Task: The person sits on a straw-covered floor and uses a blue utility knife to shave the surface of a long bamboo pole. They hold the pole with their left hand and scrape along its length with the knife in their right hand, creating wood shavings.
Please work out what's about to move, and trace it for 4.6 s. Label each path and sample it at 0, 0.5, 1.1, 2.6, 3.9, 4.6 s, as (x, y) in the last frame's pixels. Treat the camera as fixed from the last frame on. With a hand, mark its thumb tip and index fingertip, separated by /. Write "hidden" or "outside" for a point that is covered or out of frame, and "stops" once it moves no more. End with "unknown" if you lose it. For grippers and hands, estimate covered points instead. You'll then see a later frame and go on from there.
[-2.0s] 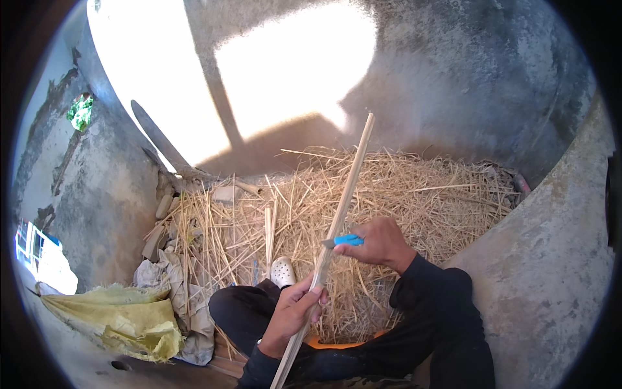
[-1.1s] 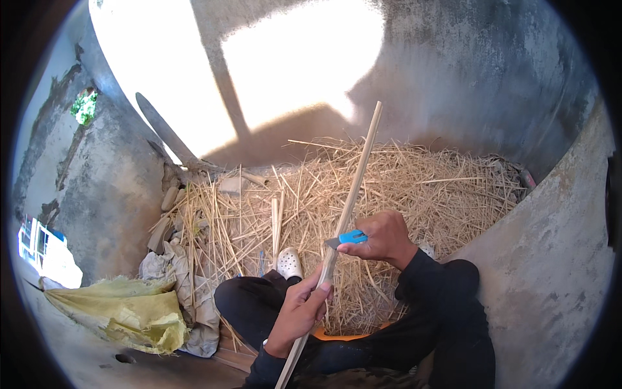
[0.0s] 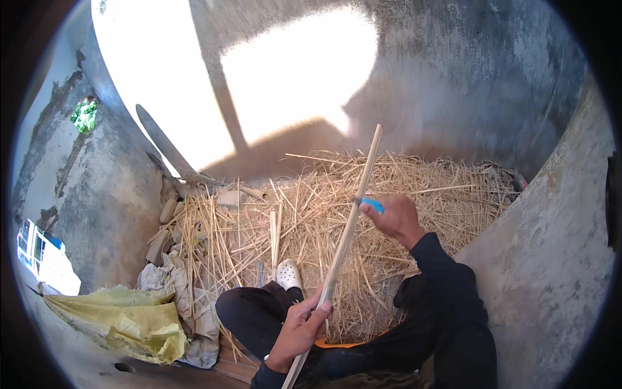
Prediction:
long bamboo strip: (340, 255) (335, 256) (363, 268) (334, 249) (362, 252) (331, 247)
blue utility knife: (371, 204) (354, 233) (416, 160) (361, 208) (408, 157) (356, 225)
left hand: (326, 303)/(328, 283) (324, 315)/(321, 290) (342, 335)/(340, 309) (327, 278)/(338, 269) (340, 307)/(350, 295) (322, 290)/(330, 275)
right hand: (353, 215)/(375, 222) (344, 236)/(368, 233) (406, 153)/(420, 172) (349, 216)/(375, 211) (398, 154)/(412, 169) (351, 227)/(375, 230)

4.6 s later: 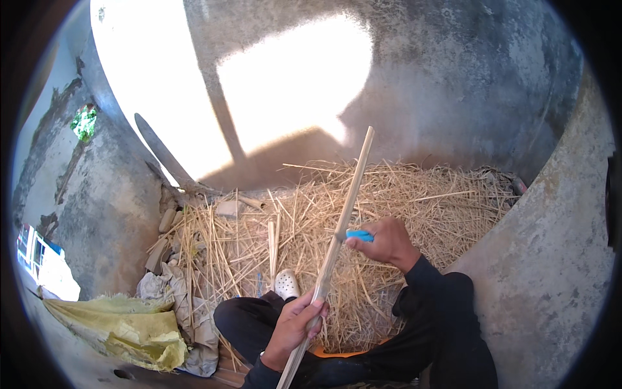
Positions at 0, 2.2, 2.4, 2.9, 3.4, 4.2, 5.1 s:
long bamboo strip: (330, 257) (351, 261) (363, 265) (327, 262) (334, 264) (332, 260) (343, 263)
blue utility knife: (357, 235) (388, 189) (410, 172) (379, 215) (361, 231) (354, 250) (377, 206)
left hand: (320, 300)/(329, 285) (334, 336)/(329, 308) (339, 346)/(343, 331) (317, 301)/(329, 289) (321, 299)/(334, 288) (311, 307)/(326, 294) (321, 319)/(333, 303)
right hand: (351, 237)/(376, 240) (378, 190)/(398, 199) (399, 170)/(415, 186) (372, 216)/(390, 227) (348, 240)/(376, 236) (347, 248)/(373, 246) (364, 209)/(386, 217)

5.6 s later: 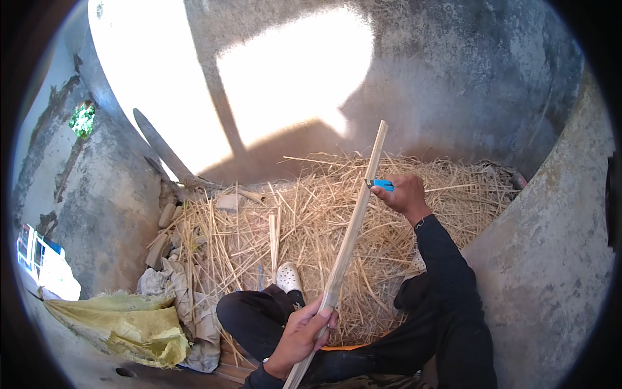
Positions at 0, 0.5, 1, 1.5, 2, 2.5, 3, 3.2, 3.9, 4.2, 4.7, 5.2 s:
long bamboo strip: (345, 254) (349, 252) (348, 257) (335, 247) (337, 251) (356, 255) (335, 254) (326, 249) (343, 258) (371, 263) (329, 248) (330, 254)
blue utility knife: (381, 185) (389, 169) (394, 161) (396, 182) (362, 217) (400, 164) (406, 176) (359, 220) (381, 182) (429, 157) (362, 226) (358, 219)
left hand: (329, 308)/(339, 293) (332, 308)/(341, 294) (333, 306)/(342, 296) (320, 293)/(331, 278) (324, 307)/(325, 284) (338, 323)/(339, 301) (321, 295)/(332, 281) (311, 289)/(324, 276) (327, 308)/(340, 298) (339, 333)/(352, 321) (311, 285)/(327, 278) (315, 290)/(328, 284)
right hand: (368, 190)/(391, 193) (380, 168)/(400, 175) (390, 157)/(407, 172) (380, 175)/(395, 196) (351, 219)/(371, 221) (390, 162)/(408, 176) (394, 169)/(409, 191) (349, 227)/(374, 230) (377, 178)/(394, 190) (422, 147)/(431, 171) (354, 229)/(377, 230) (344, 236)/(371, 232)

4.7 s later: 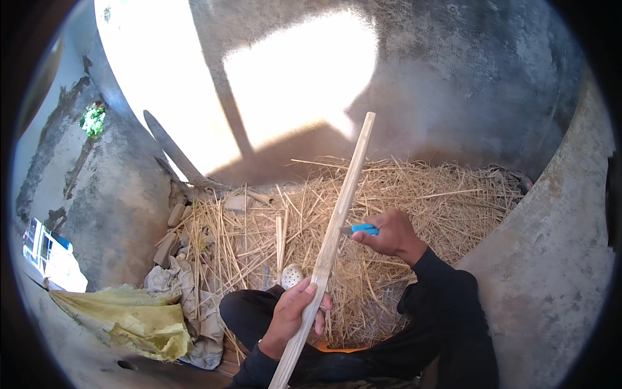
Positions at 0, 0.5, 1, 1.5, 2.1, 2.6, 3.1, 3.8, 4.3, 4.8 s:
long bamboo strip: (328, 251) (328, 257) (347, 261) (349, 260) (403, 275) (328, 250) (341, 254) (368, 268) (333, 250) (337, 254)
blue utility knife: (363, 230) (358, 223) (397, 181) (402, 176) (376, 213) (351, 246) (387, 188) (437, 163) (360, 249) (365, 226)
left hand: (308, 287)/(325, 280) (312, 292)/(326, 286) (321, 308)/(339, 302) (322, 312)/(337, 308) (348, 345)/(360, 342) (313, 294)/(325, 284) (320, 310)/(335, 304) (333, 337)/(345, 324) (319, 291)/(332, 279) (318, 296)/(336, 291)
right hand: (353, 233)/(378, 234) (343, 239)/(371, 236) (382, 187)/(400, 202) (381, 182)/(404, 198) (443, 152)/(446, 174) (345, 246)/(369, 244) (374, 193)/(394, 206) (428, 150)/(436, 177) (350, 254)/(377, 251) (350, 241)/(376, 240)

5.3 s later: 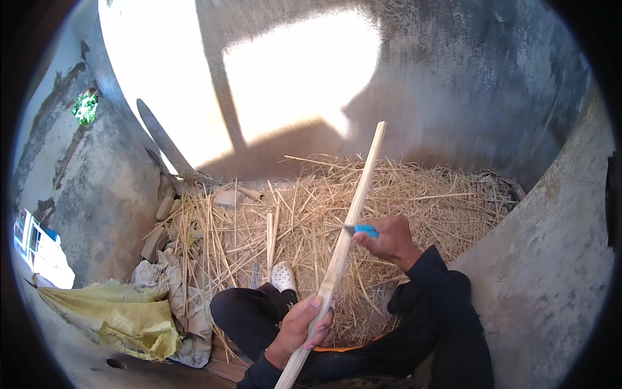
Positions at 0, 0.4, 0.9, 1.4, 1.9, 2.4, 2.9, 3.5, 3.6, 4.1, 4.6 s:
long bamboo strip: (339, 255) (339, 254) (340, 253) (340, 251) (389, 265) (334, 246) (341, 254) (343, 246) (336, 243) (332, 253) (342, 262)
blue utility knife: (363, 230) (371, 223) (364, 236) (364, 236) (361, 238) (359, 241) (384, 192) (369, 213) (366, 217) (360, 220) (383, 193)
left hand: (317, 299)/(339, 299) (318, 295)/(337, 295) (321, 304)/(338, 303) (319, 308)/(334, 308) (344, 337)/(353, 337) (322, 285)/(331, 282) (326, 301)/(336, 298) (327, 287)/(341, 284) (319, 283)/(333, 277) (321, 301)/(322, 279) (326, 315)/(320, 288)
right hand: (355, 236)/(381, 238) (357, 229)/(384, 228) (359, 238)/(382, 238) (357, 235)/(378, 235) (437, 151)/(439, 176) (349, 245)/(374, 243) (375, 192)/(395, 202) (405, 175)/(419, 198) (364, 214)/(389, 225) (347, 230)/(372, 230) (359, 211)/(381, 220)

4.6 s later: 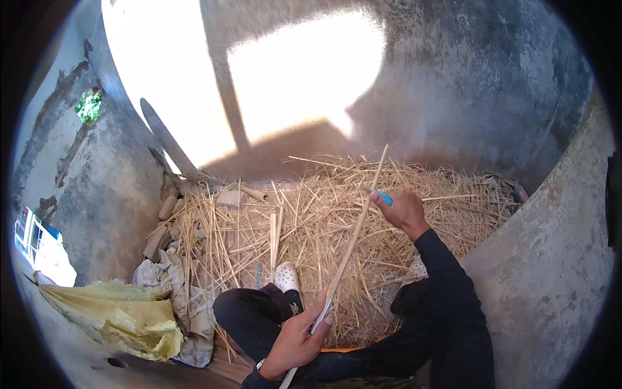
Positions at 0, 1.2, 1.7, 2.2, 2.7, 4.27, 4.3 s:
long bamboo strip: (343, 265) (341, 267) (375, 271) (337, 258) (340, 266) (332, 260) (331, 258)
blue utility knife: (383, 197) (381, 199) (427, 172) (351, 257) (378, 198) (352, 243) (344, 257)
left hand: (328, 318)/(321, 291) (321, 337)/(317, 308) (337, 351)/(337, 323) (319, 309)/(318, 289) (325, 329)/(317, 299) (319, 300)/(328, 284) (319, 299)/(327, 282)
right hand: (359, 215)/(380, 224) (372, 198)/(390, 216) (416, 163)/(428, 186) (346, 255)/(373, 251) (363, 209)/(383, 221) (352, 232)/(374, 236) (346, 243)/(370, 243)

